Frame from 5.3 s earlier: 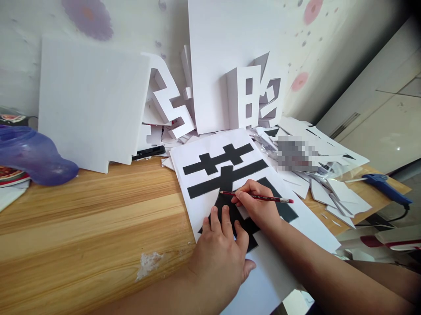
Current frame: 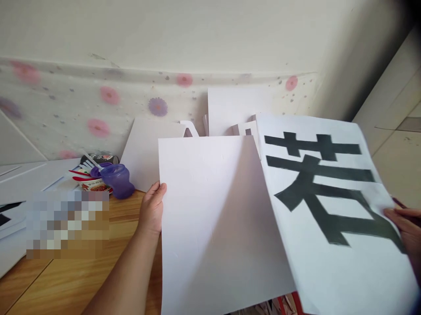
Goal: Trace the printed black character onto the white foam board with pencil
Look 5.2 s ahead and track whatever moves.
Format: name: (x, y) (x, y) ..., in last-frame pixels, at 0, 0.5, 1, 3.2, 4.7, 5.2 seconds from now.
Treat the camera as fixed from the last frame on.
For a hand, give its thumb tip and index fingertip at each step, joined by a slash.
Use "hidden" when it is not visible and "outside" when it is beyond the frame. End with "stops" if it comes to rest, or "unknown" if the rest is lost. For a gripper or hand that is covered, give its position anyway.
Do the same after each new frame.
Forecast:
paper sheet with printed black character: hidden (225, 220) (225, 221) (235, 228) (322, 176) (322, 181)
white foam board with traced marks: (217, 223) (220, 305) (233, 295) outside (216, 221) (220, 232)
red pencil: hidden (291, 224) (287, 237) (299, 193) hidden hidden
left hand: (168, 184)/(169, 180) (172, 188)/(182, 188) (185, 190)/(188, 192) (189, 194)/(191, 195) (190, 192)/(183, 183) (187, 190)/(180, 183)

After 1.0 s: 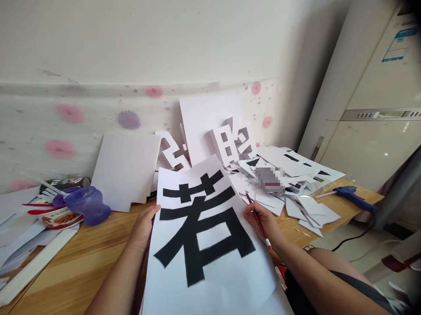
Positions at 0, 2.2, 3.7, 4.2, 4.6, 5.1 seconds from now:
paper sheet with printed black character: (203, 229) (214, 234) (289, 168) (288, 174) (285, 179) (285, 179)
white foam board with traced marks: (217, 302) outside (199, 229) (204, 240) (203, 231) (205, 211)
red pencil: (262, 231) (267, 188) hidden hidden hidden hidden
left hand: (162, 205)/(167, 206) (168, 207)/(171, 208) (168, 206)/(161, 197) (165, 204)/(158, 198) (156, 202)/(142, 191) (167, 208)/(163, 200)

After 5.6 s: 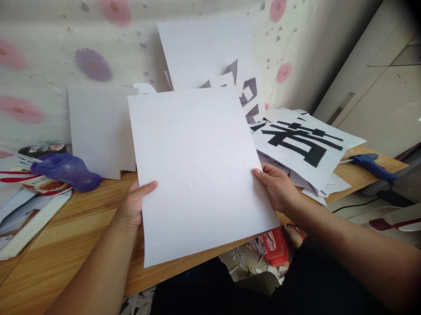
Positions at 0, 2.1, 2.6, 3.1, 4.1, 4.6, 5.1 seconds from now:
white foam board with traced marks: (197, 173) (76, 105) (215, 162) (221, 186) (208, 194) (193, 184) (183, 178)
left hand: (161, 183)/(162, 175) (115, 172)/(85, 146) (171, 196)/(175, 181) (160, 179)/(164, 179) (172, 187)/(174, 179) (161, 181)/(159, 175) (165, 180)/(162, 169)
right hand: (254, 169)/(253, 171) (260, 216)/(257, 216) (277, 146)/(263, 150) (255, 167)/(254, 172) (260, 172)/(256, 170) (258, 177)/(253, 173) (263, 178)/(260, 168)

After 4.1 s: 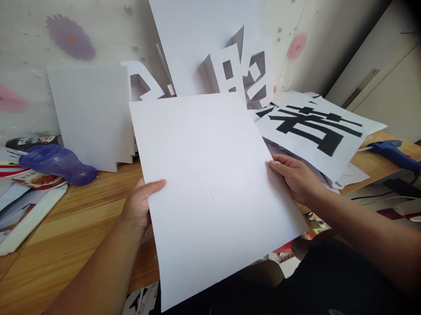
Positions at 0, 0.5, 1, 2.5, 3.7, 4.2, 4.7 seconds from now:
white foam board with traced marks: (210, 188) (193, 177) (181, 170) (181, 144) (180, 128) (179, 131) (176, 135)
left hand: (169, 181)/(171, 172) (156, 175)/(155, 168) (162, 173)/(158, 160) (163, 177)/(155, 160) (174, 199)/(168, 166) (173, 199)/(166, 166) (173, 196)/(173, 169)
right hand: (268, 162)/(264, 161) (266, 169)/(260, 163) (272, 169)/(268, 158) (231, 220)/(218, 198) (245, 208)/(229, 189) (259, 196)/(245, 179) (260, 194)/(248, 176)

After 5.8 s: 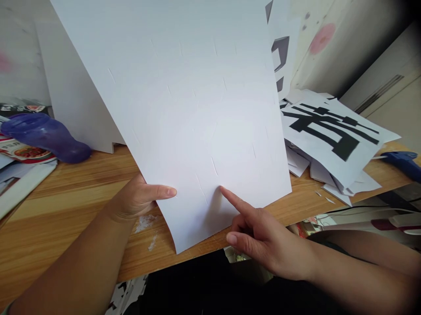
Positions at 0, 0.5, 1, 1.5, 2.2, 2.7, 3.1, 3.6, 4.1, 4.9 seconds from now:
white foam board with traced marks: (191, 109) (192, 113) (191, 113) (208, 144) (212, 152) (213, 153) (211, 153) (204, 138) (202, 131) (202, 128)
left hand: (176, 188)/(185, 166) (179, 186)/(183, 154) (176, 188)/(185, 166) (179, 185)/(187, 163) (181, 184)/(190, 168) (182, 184)/(191, 167) (181, 185)/(188, 164) (181, 189)/(189, 162) stops
right hand: (227, 238)/(222, 189) (231, 233)/(227, 195) (244, 225)/(227, 200) (240, 197)/(225, 194) (235, 196)/(226, 200) (237, 200)/(227, 203) (240, 213)/(225, 203) (241, 210)/(224, 196) (241, 209)/(226, 197) (251, 207)/(235, 195)

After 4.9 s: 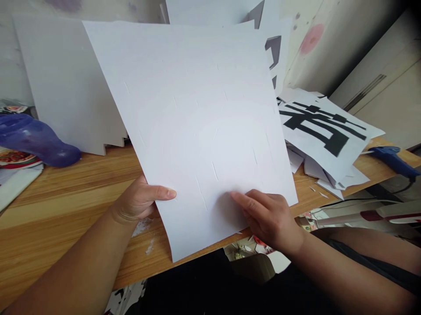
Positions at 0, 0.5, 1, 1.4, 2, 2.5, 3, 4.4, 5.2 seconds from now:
white foam board with traced marks: (197, 127) (197, 121) (195, 119) (196, 120) (199, 123) (200, 127) (198, 124) (209, 201) (202, 186)
left hand: (177, 190)/(185, 161) (178, 195)/(186, 166) (178, 196)/(184, 160) (177, 196)/(184, 165) (179, 194)/(188, 164) (178, 195)/(187, 165) (178, 195)/(187, 167) (148, 203)/(145, 183) (161, 154)/(160, 145)
right hand: (249, 205)/(233, 194) (231, 201)/(223, 198) (231, 205)/(224, 205) (234, 212)/(227, 212) (242, 200)/(225, 199) (240, 200)/(228, 199) (236, 200)/(227, 198) unknown

